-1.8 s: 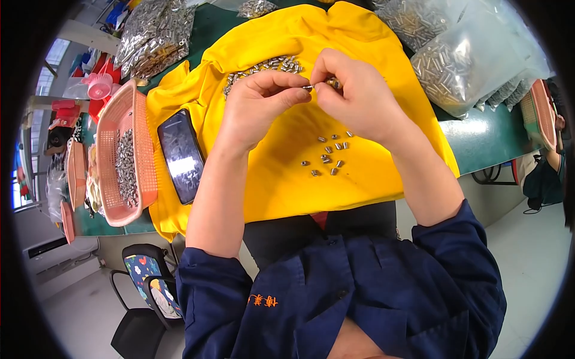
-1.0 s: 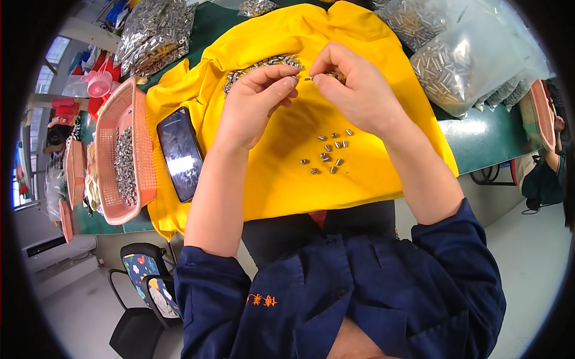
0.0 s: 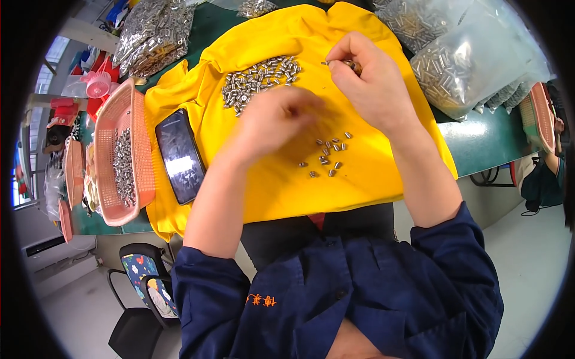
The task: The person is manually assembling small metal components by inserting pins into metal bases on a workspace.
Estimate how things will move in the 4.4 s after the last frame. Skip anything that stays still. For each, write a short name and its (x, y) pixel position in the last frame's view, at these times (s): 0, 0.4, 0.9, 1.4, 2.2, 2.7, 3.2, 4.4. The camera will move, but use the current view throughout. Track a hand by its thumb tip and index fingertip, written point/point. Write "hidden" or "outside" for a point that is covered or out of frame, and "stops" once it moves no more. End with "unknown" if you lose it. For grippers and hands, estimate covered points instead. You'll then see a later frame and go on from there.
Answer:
thin metal pin tool: (325, 64) (319, 66) (311, 82) (310, 91) (310, 89) (307, 90) (325, 68) (312, 88)
small cylindrical metal base: hidden hidden (301, 85) (305, 91) (302, 90) (287, 94) hidden hidden
left hand: (302, 112)/(308, 102) (285, 82)/(287, 76) (295, 89)/(298, 79) (301, 93)/(305, 86) (298, 94)/(300, 84) (284, 95)/(283, 90) outside (301, 98)/(304, 85)
right hand: (335, 64)/(336, 60) (331, 68)/(331, 62) (322, 81)/(323, 78) (318, 90)/(320, 88) (318, 89)/(319, 84) (323, 86)/(323, 80) (330, 76)/(335, 70) (320, 91)/(321, 86)

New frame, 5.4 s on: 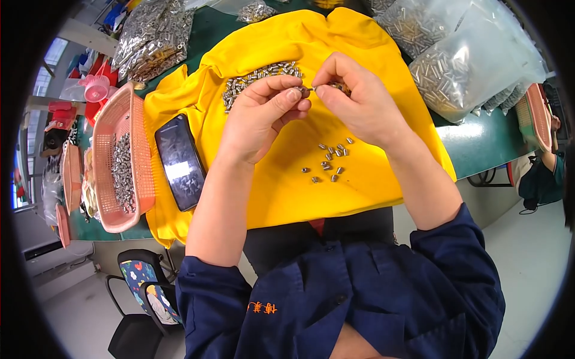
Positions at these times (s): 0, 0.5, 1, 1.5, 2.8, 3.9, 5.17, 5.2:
thin metal pin tool: (314, 89) (312, 94) (332, 70) (326, 69) (316, 84) (315, 85) (315, 91) (314, 91)
small cylindrical metal base: (303, 91) (306, 94) (329, 121) (347, 144) stops
small cylindrical metal base: hidden hidden hidden hidden (304, 86) (301, 86) (334, 137) (334, 137)
left hand: (291, 92)/(297, 82) (299, 94)/(302, 85) (318, 136)/(325, 127) (297, 89)/(298, 82) (297, 89)/(303, 80) (296, 88)/(299, 83) (298, 97)/(301, 86) (300, 97)/(302, 86)
right hand: (324, 91)/(323, 85) (318, 95)/(322, 91) (342, 74)/(343, 68) (337, 73)/(339, 67) (327, 86)/(328, 82) (326, 86)/(325, 81) (324, 93)/(324, 89) (324, 93)/(324, 89)

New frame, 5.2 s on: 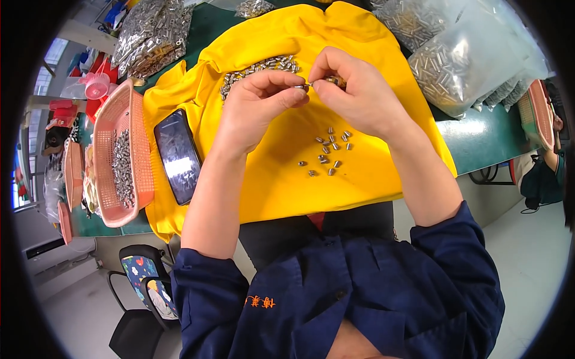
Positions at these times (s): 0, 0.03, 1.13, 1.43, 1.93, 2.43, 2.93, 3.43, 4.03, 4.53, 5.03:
thin metal pin tool: (311, 84) (310, 84) (309, 80) (307, 85) (306, 89) (329, 55) (318, 68) (311, 85) (317, 73) (311, 82) (310, 84)
small cylindrical metal base: (302, 88) (301, 87) (290, 82) (299, 87) (300, 90) (312, 129) stops
small cylindrical metal base: hidden hidden hidden hidden hidden hidden (304, 83) (304, 87) (287, 82) (305, 83) (304, 84)
right hand: (320, 86)/(320, 82) (320, 86)/(319, 82) (320, 79)/(322, 77) (315, 86)/(316, 83) (314, 91)/(316, 87) (337, 57)/(336, 55) (326, 71)/(328, 67) (320, 86)/(318, 82) (323, 77)/(325, 72) (318, 84)/(318, 80) (318, 83)/(321, 81)

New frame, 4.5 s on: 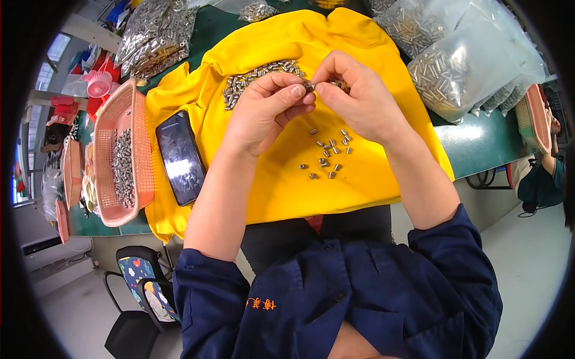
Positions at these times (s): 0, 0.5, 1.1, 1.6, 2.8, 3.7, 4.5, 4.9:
thin metal pin tool: (314, 86) (312, 89) (328, 67) (323, 70) (318, 85) (317, 87) (339, 58) (332, 60)
small cylindrical metal base: (308, 87) (307, 88) (340, 134) stops
small cylindrical metal base: hidden hidden hidden hidden (290, 93) (311, 89) (342, 147) (347, 152)
left hand: (294, 87)/(298, 82) (300, 89)/(301, 83) (285, 82)/(285, 75) (291, 88)/(293, 82) (290, 95)/(288, 91) (301, 88)/(306, 80) (326, 131)/(334, 121) (297, 74)/(299, 70)
right hand: (321, 89)/(321, 84) (321, 88)/(323, 85) (336, 69)/(337, 66) (332, 72)/(333, 69) (328, 81)/(330, 78) (325, 91)/(326, 84) (348, 60)/(346, 56) (340, 64)/(341, 61)

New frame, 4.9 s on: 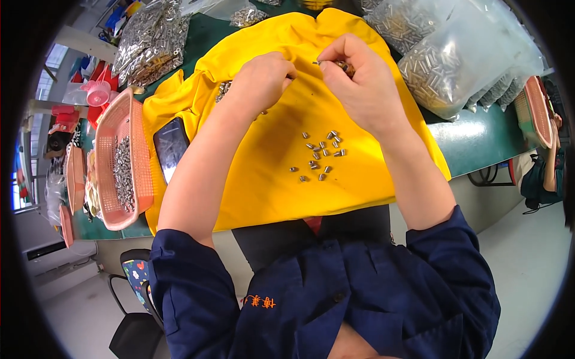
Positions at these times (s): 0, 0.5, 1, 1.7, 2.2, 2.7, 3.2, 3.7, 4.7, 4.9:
thin metal pin tool: (317, 63) (302, 89) (301, 95) (304, 85) (303, 91) (321, 71) (313, 73) (307, 79) (301, 97) (304, 86)
small cylindrical metal base: hidden (292, 92) (295, 95) (291, 88) (296, 93) (290, 98) (326, 152) stops
small cylindrical metal base: hidden hidden hidden hidden hidden hidden hidden hidden (297, 98) (288, 90)
left hand: (288, 77)/(291, 73) (288, 98)/(290, 86) (294, 99)/(295, 93) (285, 90)/(290, 81) (286, 94)/(292, 83) (294, 104)/(298, 98) (257, 109)/(260, 101) (265, 105)/(263, 102) (294, 97)/(296, 90) (286, 94)/(290, 86)
right hand: (326, 66)/(327, 63) (312, 90)/(311, 86) (307, 97)/(312, 95) (313, 85)/(313, 81) (310, 93)/(311, 88) (325, 75)/(325, 71) (322, 74)/(323, 70) (315, 79)/(317, 74) (308, 95)/(310, 91) (310, 87)/(312, 83)

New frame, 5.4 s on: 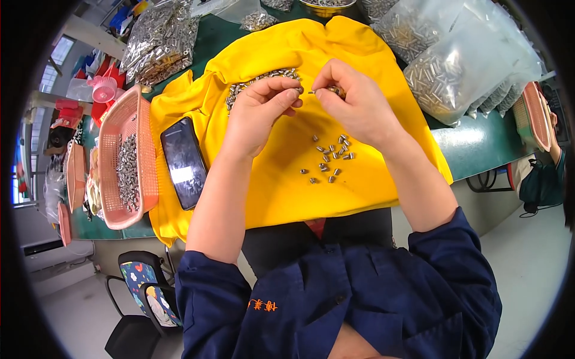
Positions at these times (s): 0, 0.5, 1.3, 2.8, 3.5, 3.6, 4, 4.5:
thin metal pin tool: (313, 92) (315, 96) (330, 67) (310, 102) (310, 95) (312, 95) (311, 100) (312, 92)
small cylindrical metal base: (299, 91) (309, 95) (338, 150) stops
left hand: (291, 92)/(296, 85) (298, 95)/(303, 88) (290, 114)/(294, 105) (296, 102)/(297, 94) (291, 97)/(295, 88) (293, 99)/(297, 90) (302, 102)/(305, 94) (303, 104)/(305, 94)
right hand: (322, 94)/(324, 90) (321, 98)/(322, 93) (339, 70)/(339, 66) (319, 98)/(321, 95) (319, 96)/(320, 93) (318, 96)/(320, 93) (318, 102)/(321, 97) (318, 93)/(318, 84)

